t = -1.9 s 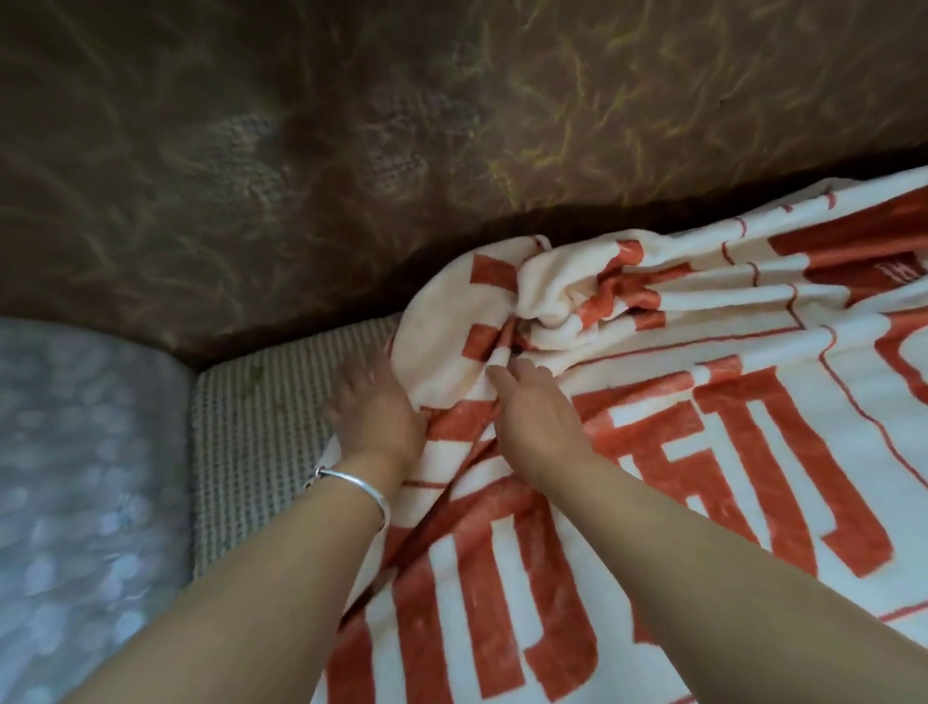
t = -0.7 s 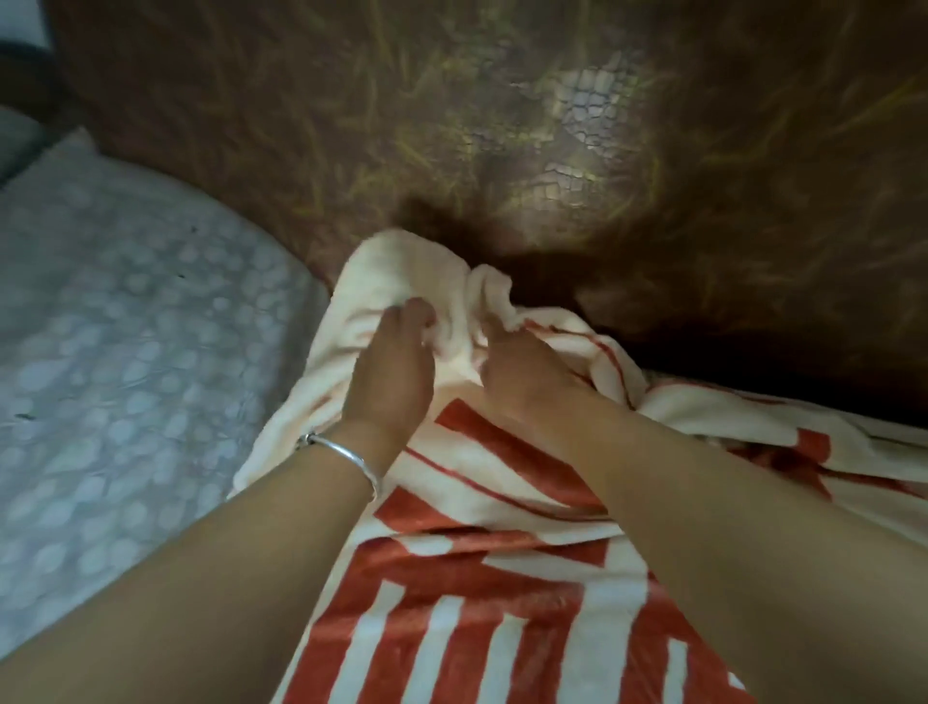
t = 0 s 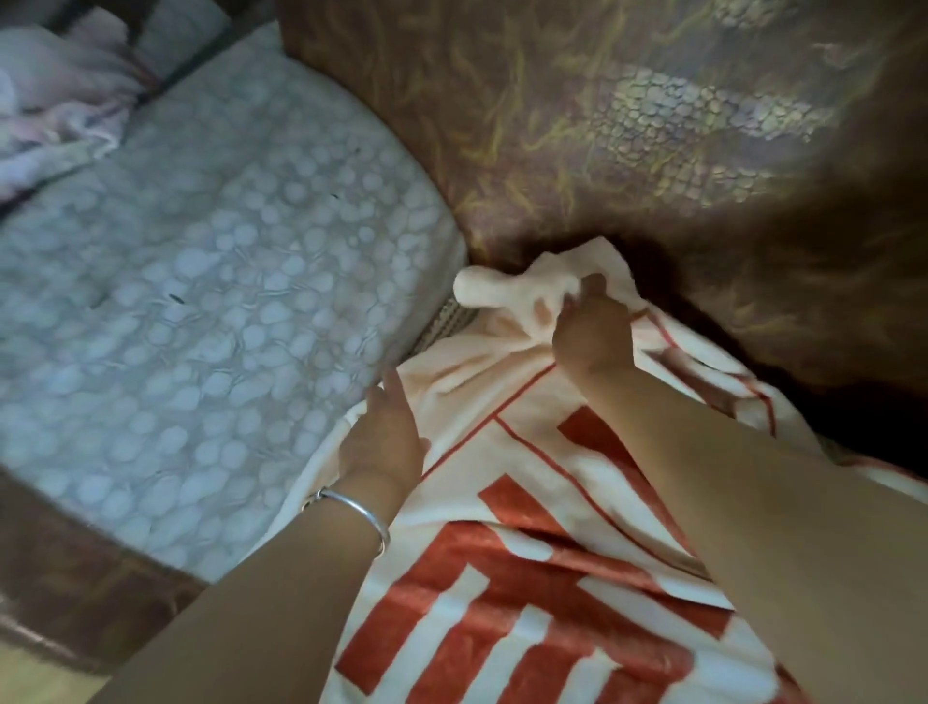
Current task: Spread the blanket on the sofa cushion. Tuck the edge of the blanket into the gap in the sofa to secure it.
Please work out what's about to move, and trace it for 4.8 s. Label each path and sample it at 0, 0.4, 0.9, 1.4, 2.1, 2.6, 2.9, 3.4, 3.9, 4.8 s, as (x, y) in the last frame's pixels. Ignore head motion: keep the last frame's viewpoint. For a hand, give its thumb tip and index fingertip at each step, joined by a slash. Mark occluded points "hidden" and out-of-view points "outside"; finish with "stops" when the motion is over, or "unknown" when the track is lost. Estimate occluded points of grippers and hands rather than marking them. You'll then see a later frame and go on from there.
cream blanket with red print: (558, 515) (529, 495) (493, 512) (458, 537) (463, 562) (563, 644) (637, 701) (569, 683) (546, 687) (617, 687)
left hand: (424, 432)/(384, 358) (434, 452)/(418, 413) (365, 482)/(382, 426) (274, 588)/(280, 524) (284, 606)/(261, 571) outside outside outside outside outside
right hand: (574, 308)/(589, 270) (470, 387)/(451, 372) (435, 390)/(424, 390) (357, 438)/(333, 408) (354, 437)/(357, 436) (486, 517)/(486, 492) (584, 549)/(590, 518) (427, 477)/(430, 456) (429, 485)/(428, 451) (457, 553)/(454, 529)

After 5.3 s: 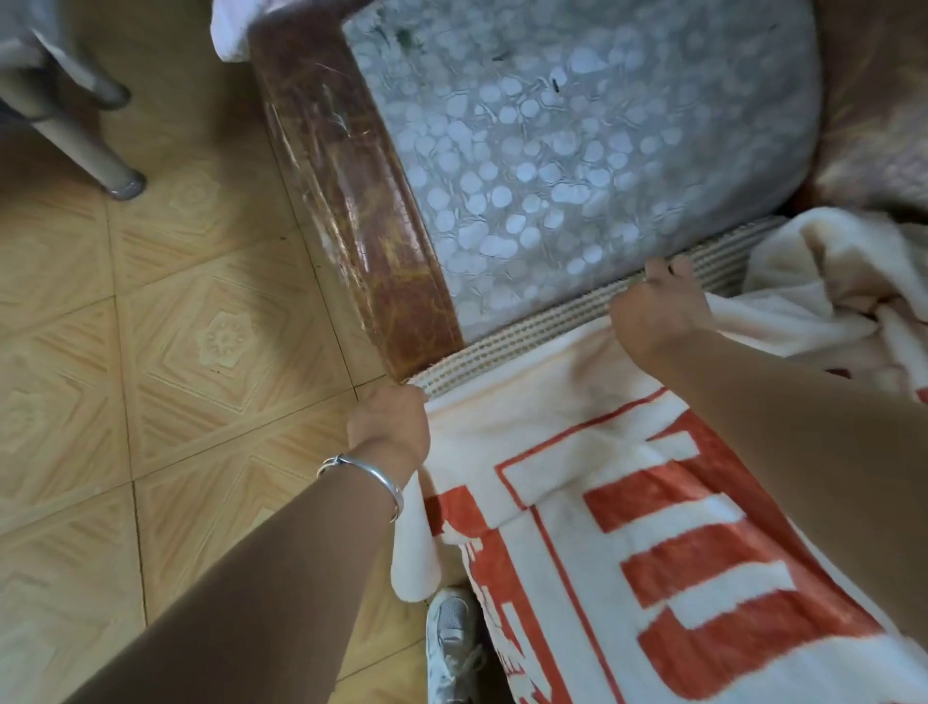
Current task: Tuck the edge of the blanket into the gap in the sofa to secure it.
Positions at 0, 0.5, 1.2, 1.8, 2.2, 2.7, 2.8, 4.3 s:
cream blanket with red print: (682, 486) (618, 430) (634, 442) (750, 469) (843, 512) (911, 512) (914, 500) outside
left hand: (406, 414)/(419, 397) (382, 379)/(373, 384) (462, 362)/(475, 326) (647, 376)/(689, 338) (808, 343)/(838, 320) (903, 261)/(883, 253) (899, 199)/(864, 184) (907, 407)/outside
right hand: (635, 308)/(633, 317) (585, 254)/(585, 251) (598, 264)/(607, 224) (719, 320)/(707, 306) outside outside outside outside

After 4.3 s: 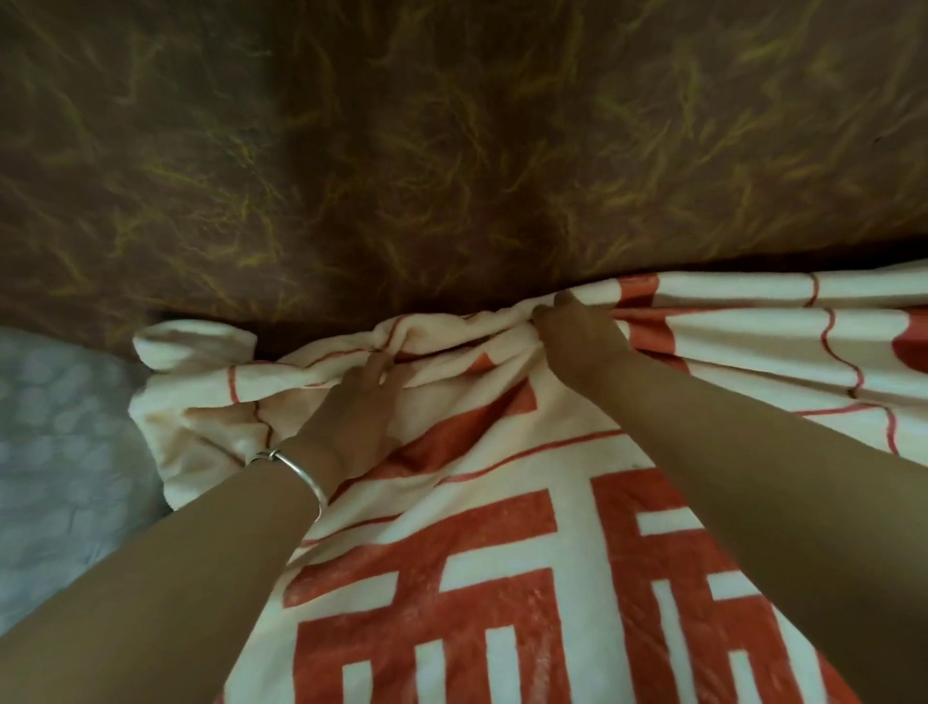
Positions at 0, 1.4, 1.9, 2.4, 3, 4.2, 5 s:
cream blanket with red print: (544, 494) (741, 501) outside outside outside outside outside
left hand: (401, 423)/(414, 352) (710, 456)/(709, 440) outside outside outside outside outside
right hand: (547, 318)/(535, 303) (772, 393)/(741, 391) outside outside outside outside outside

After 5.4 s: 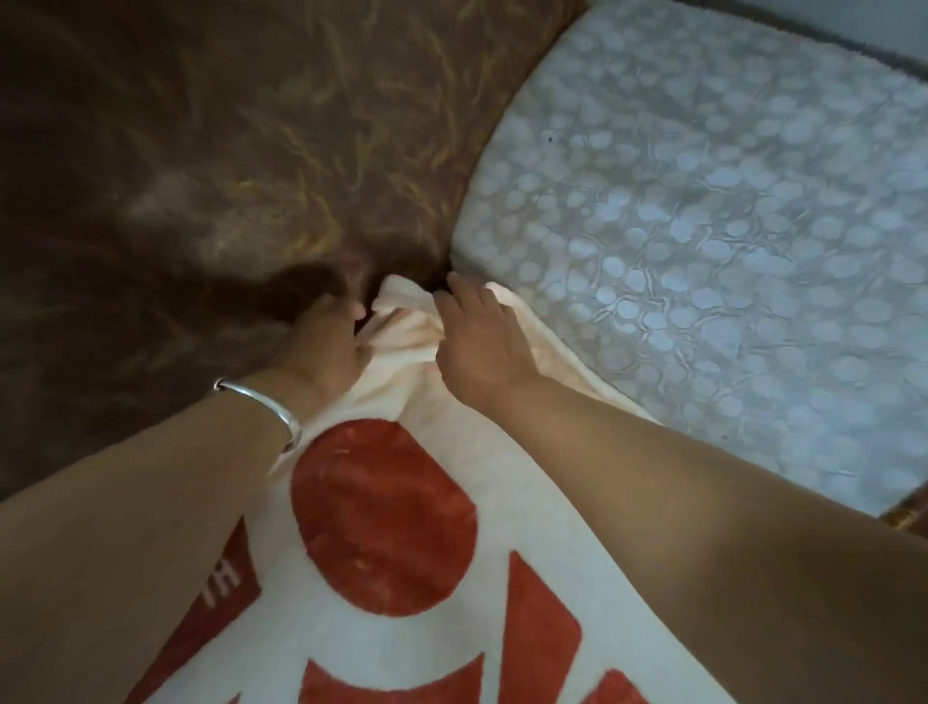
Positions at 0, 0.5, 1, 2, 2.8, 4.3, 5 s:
cream blanket with red print: (420, 523) (387, 585) (382, 614) (445, 637) (452, 598) outside outside
left hand: (377, 341)/(361, 308) (348, 522)/(359, 441) (339, 544)/(325, 515) (384, 522)/(412, 448) (424, 444)/(426, 387) outside outside
right hand: (448, 331)/(435, 281) (442, 362)/(462, 334) (407, 365)/(408, 339) (539, 441)/(521, 426) (601, 403)/(611, 389) outside outside

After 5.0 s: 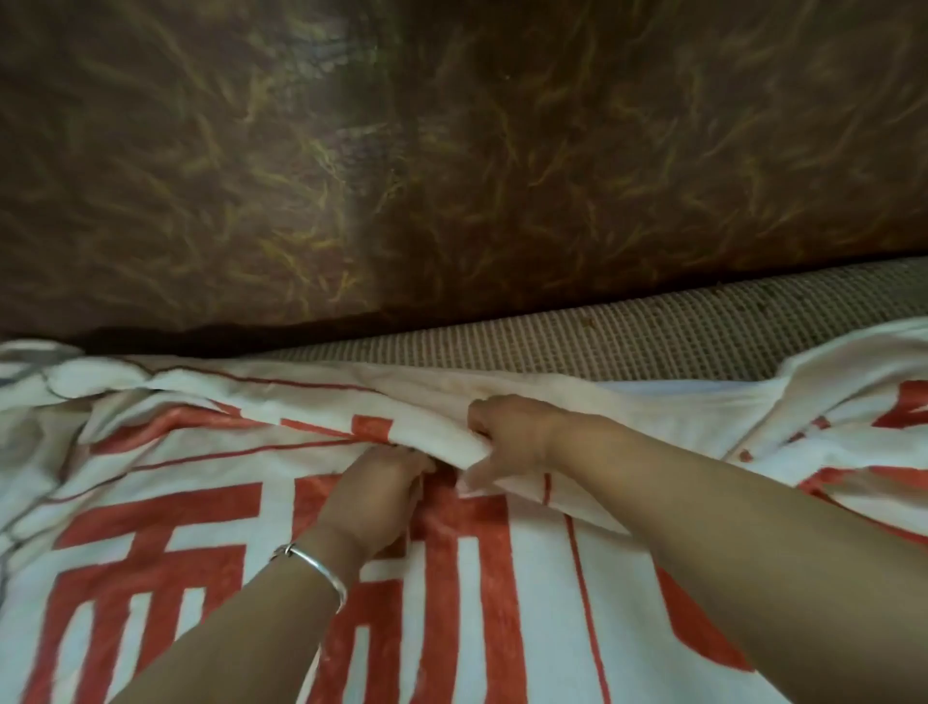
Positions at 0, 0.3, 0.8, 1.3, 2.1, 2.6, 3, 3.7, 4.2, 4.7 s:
cream blanket with red print: (471, 530) (368, 537) (281, 583) (222, 604) (85, 621) (92, 590) (87, 585) (111, 588) (52, 613) (89, 604)
left hand: (417, 479)/(444, 475) (274, 425)/(291, 373) (209, 581)/(251, 580) (168, 497)/(211, 469) (13, 479)/(54, 464) (9, 443)/(35, 417) (48, 482)/(18, 429) outside/(25, 419) outside/(10, 447) outside
right hand: (457, 481)/(468, 428) (403, 417)/(404, 397) (389, 564)/(408, 549) (218, 545)/(255, 505) (77, 455)/(84, 457) (33, 445)/(76, 434) (63, 362)/(87, 321) (79, 421)/(109, 399) outside outside

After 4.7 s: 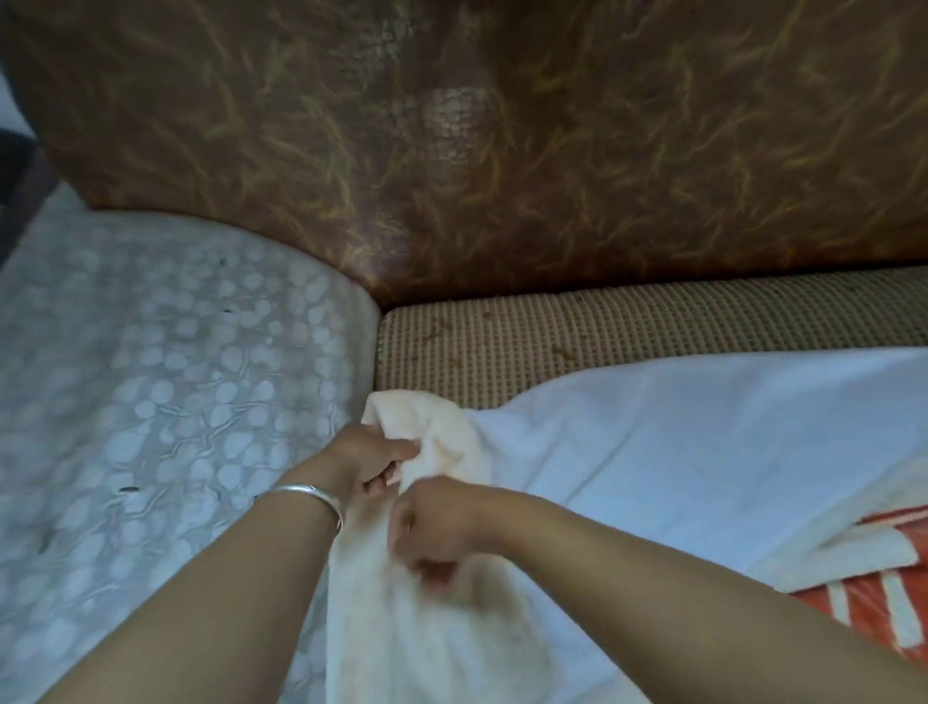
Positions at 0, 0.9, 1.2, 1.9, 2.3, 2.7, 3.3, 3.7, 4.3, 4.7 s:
cream blanket with red print: (616, 508) (582, 547) (579, 545) (569, 544) (563, 547) (555, 549) (560, 584) (570, 604) (608, 569) (618, 563)
left hand: (414, 449)/(393, 457) (428, 436)/(421, 433) (366, 384)/(412, 422) (388, 404)/(404, 410) (356, 420)/(351, 413) (374, 418)/(366, 398) (378, 429)/(346, 426) (370, 454)/(359, 473) (369, 562)/(351, 540) (369, 578)/(333, 544)
right hand: (398, 543)/(409, 549) (434, 401)/(444, 419) (446, 420)/(429, 406) (441, 423)/(418, 392) (450, 419)/(434, 382) (409, 449)/(420, 404) (417, 464)/(419, 452) (453, 543)/(475, 560) (447, 635)/(463, 604) (468, 601)/(470, 610)

